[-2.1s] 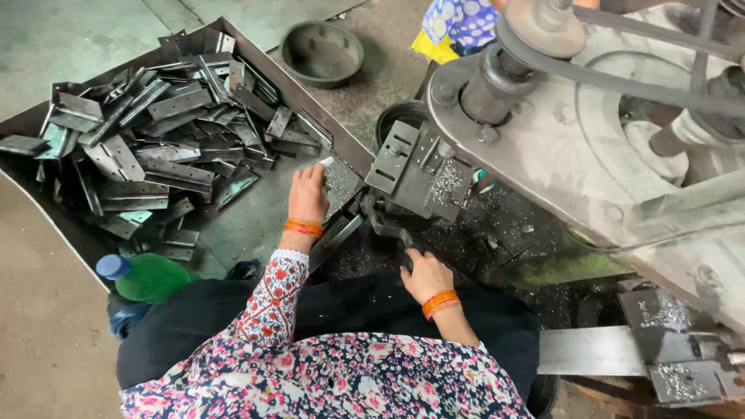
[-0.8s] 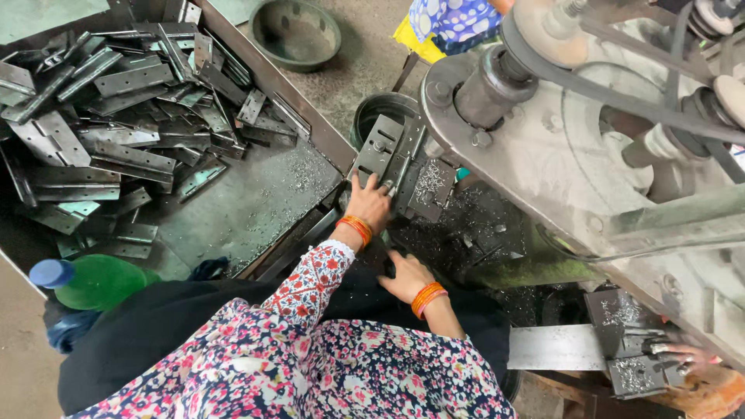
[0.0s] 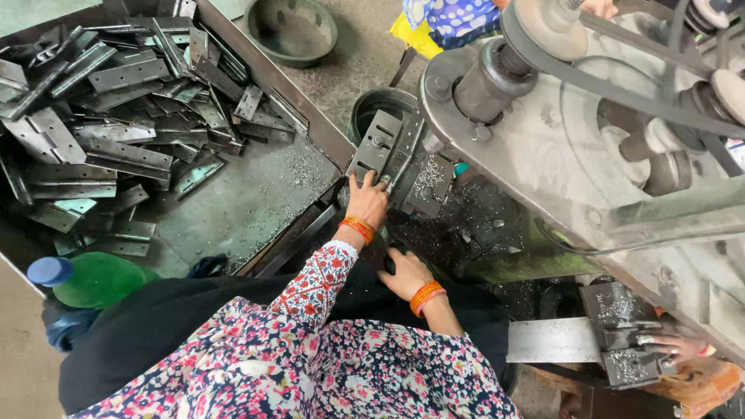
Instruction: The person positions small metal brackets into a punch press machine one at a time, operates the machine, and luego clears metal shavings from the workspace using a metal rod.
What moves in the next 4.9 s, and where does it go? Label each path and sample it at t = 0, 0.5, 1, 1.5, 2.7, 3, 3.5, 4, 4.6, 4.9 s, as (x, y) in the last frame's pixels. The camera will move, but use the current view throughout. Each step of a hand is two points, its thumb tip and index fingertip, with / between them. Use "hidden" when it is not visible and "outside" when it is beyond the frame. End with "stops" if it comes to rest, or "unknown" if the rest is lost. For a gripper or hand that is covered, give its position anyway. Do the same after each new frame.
steel hinge: (398, 161) (398, 160) (404, 163) (407, 159) (408, 154) (408, 156) (407, 154) (408, 150) (371, 166) (370, 179)
machine lever with dark wrapped handle: (380, 244) (378, 248) (378, 260) (383, 247) (382, 255) (384, 241) (379, 257) (374, 259) (360, 248) (367, 241)
left hand: (382, 204)/(383, 196) (381, 203)/(381, 197) (382, 204)/(385, 195) (388, 186)/(390, 181) (392, 185)/(393, 178) (389, 188)/(393, 179) (391, 186)/(393, 177) (391, 176)/(391, 169) (359, 192)/(359, 179) (346, 221)/(351, 208)
right hand: (380, 276)/(390, 249) (381, 288)/(382, 265) (372, 299)/(372, 285) (388, 279)/(392, 261) (378, 293)/(383, 276) (385, 274)/(391, 258) (373, 298)/(377, 281) (365, 306)/(368, 292) (355, 291)/(359, 274) (357, 283)/(364, 265)

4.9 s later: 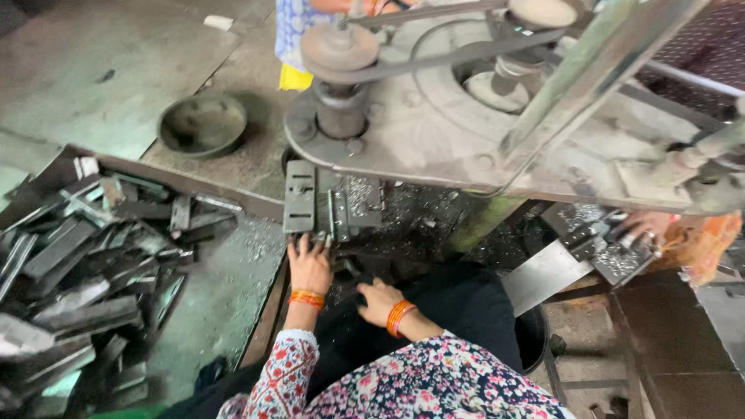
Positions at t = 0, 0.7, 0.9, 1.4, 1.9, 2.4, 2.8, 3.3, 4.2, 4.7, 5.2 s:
steel hinge: (331, 212) (330, 219) (349, 235) (357, 218) (341, 213) (345, 199) (334, 202) (340, 191) (346, 181) (348, 175) (318, 221)
machine lever with dark wrapped handle: (348, 267) (344, 272) (348, 268) (348, 268) (348, 268) (359, 274) (350, 270) (359, 278) (359, 277) (360, 280) (344, 280)
left hand: (326, 257)/(326, 244) (321, 252)/(317, 234) (312, 242)/(305, 237) (315, 225)/(302, 204) (339, 247)/(337, 230) (340, 229)/(340, 220) (330, 234)/(329, 226) (337, 220)/(336, 211) (345, 215)/(342, 204) (346, 205)/(343, 199) (315, 246)/(302, 229)
right hand: (359, 308)/(359, 289) (356, 303)/(356, 270) (363, 256)/(369, 229) (379, 229)/(380, 216) (355, 265)/(352, 240) (373, 320)/(368, 282) (363, 314)/(358, 286) (372, 324)/(365, 304) (372, 318)/(368, 298) (372, 325)/(367, 308) (349, 319)/(349, 295)

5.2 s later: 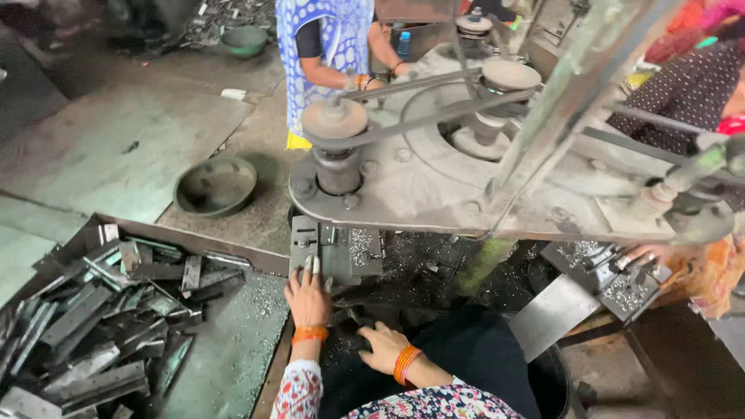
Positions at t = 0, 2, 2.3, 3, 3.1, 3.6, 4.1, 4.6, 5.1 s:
machine lever with dark wrapped handle: (355, 315) (341, 289) stops
two-pronged hooked metal rod: hidden hidden outside (329, 362) (307, 356) (211, 293) (97, 271) (58, 314) (94, 321)
heap of steel hinges: (99, 320) (99, 320) (99, 320) (99, 320) (99, 320) (99, 320) (99, 320) (122, 327) (115, 330)
right hand: (362, 354)/(361, 331) outside outside (404, 402)/(387, 384) (379, 399)/(362, 377) (273, 330)/(259, 300) (163, 285)/(140, 267) (116, 317)/(94, 309) (174, 326)/(143, 318)

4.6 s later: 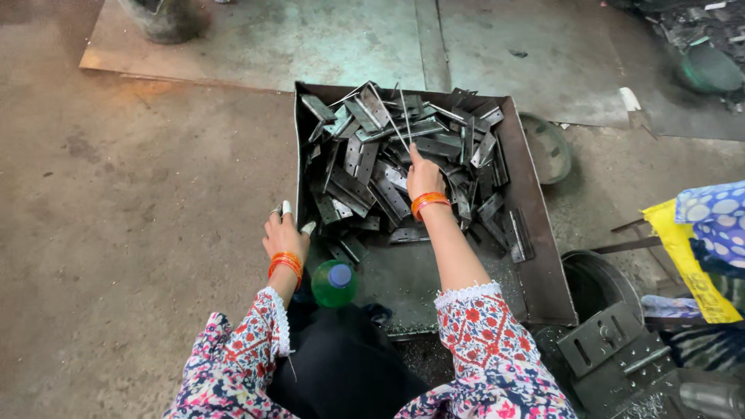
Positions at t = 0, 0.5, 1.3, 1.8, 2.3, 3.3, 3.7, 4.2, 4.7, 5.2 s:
two-pronged hooked metal rod: (399, 122) (404, 154) (495, 198) (482, 127) (475, 150) (473, 294) (500, 190) (485, 145) (484, 200) (473, 241)
right hand: (412, 168)/(411, 145) (421, 218)/(421, 192) (481, 252)/(497, 228) (479, 164)/(485, 146) (468, 193)/(477, 175) (455, 353)/(474, 327) (487, 228)/(501, 209) (482, 185)/(488, 178) (478, 245)/(487, 229) (467, 294)/(482, 272)

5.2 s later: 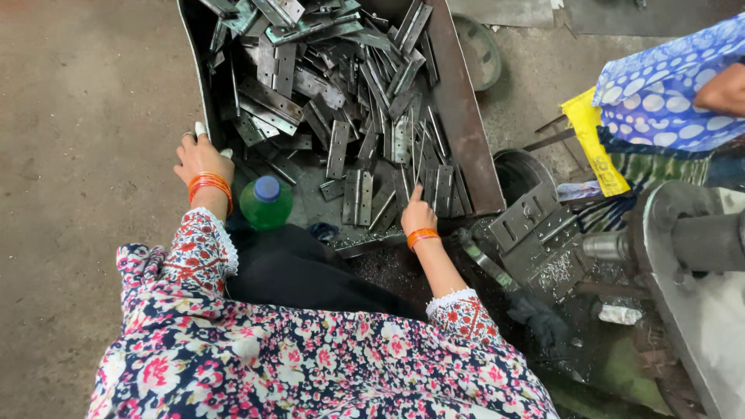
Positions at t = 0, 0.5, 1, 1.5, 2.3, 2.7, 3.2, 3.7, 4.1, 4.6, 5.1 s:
two-pronged hooked metal rod: (412, 157) (420, 158) (392, 227) (415, 93) (387, 176) (421, 197) (449, 360) outside outside hidden hidden
heap of steel hinges: (338, 99) (337, 114) (347, 116) (331, 98) (328, 105) (446, 118) stops
left hand: (224, 157)/(203, 136) (225, 159)/(202, 136) (232, 153)/(204, 130) (228, 160)/(207, 136) (229, 153)/(205, 127) (224, 150)/(202, 127) (215, 194)/(176, 174) unknown
right hand: (411, 209)/(423, 187) (416, 200)/(425, 179) (402, 285)/(409, 252) (418, 156)/(427, 123) (391, 243)/(401, 206) (409, 265)/(423, 233) outside/(476, 412) outside outside outside outside

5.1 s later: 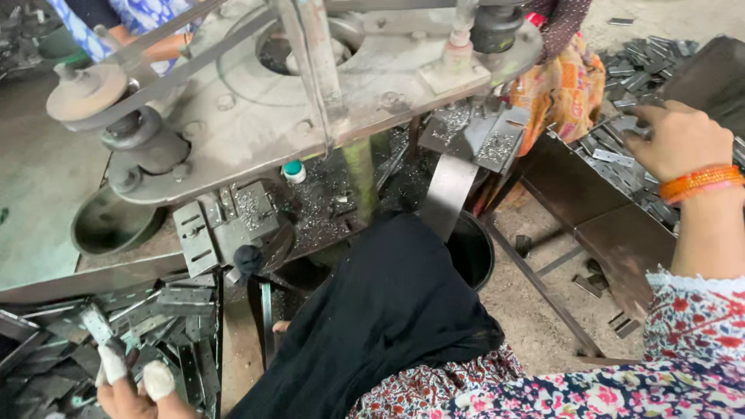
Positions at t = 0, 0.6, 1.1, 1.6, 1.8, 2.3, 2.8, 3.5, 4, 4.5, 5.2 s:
machine lever with dark wrapped handle: (237, 270) (237, 270) (237, 270) (237, 270) (237, 270) (242, 274) (265, 274) (304, 282) (302, 287) (289, 272) (299, 282)
steel hinge: hidden hidden hidden hidden hidden (224, 282) (236, 226) (239, 212) (236, 211) (235, 201) (234, 192)
left hand: (163, 362)/(123, 350) (159, 383)/(125, 391) (206, 388)/(184, 393) (209, 366)/(189, 358) (203, 362)/(178, 362) (221, 290)/(192, 291) (260, 264)/(248, 253) (254, 248)/(251, 242) (253, 240)/(252, 238) (252, 227)/(251, 224) (247, 220)/(242, 212)
right hand: (624, 142)/(632, 119) (346, 295)/(334, 285) (319, 316)/(314, 311) (304, 275)/(294, 271) (307, 234)/(302, 229) (268, 279)/(252, 258) (284, 291)/(267, 266) (326, 317)/(322, 280) (329, 325)/(323, 286) (320, 307)/(313, 272) (329, 316)/(320, 280)

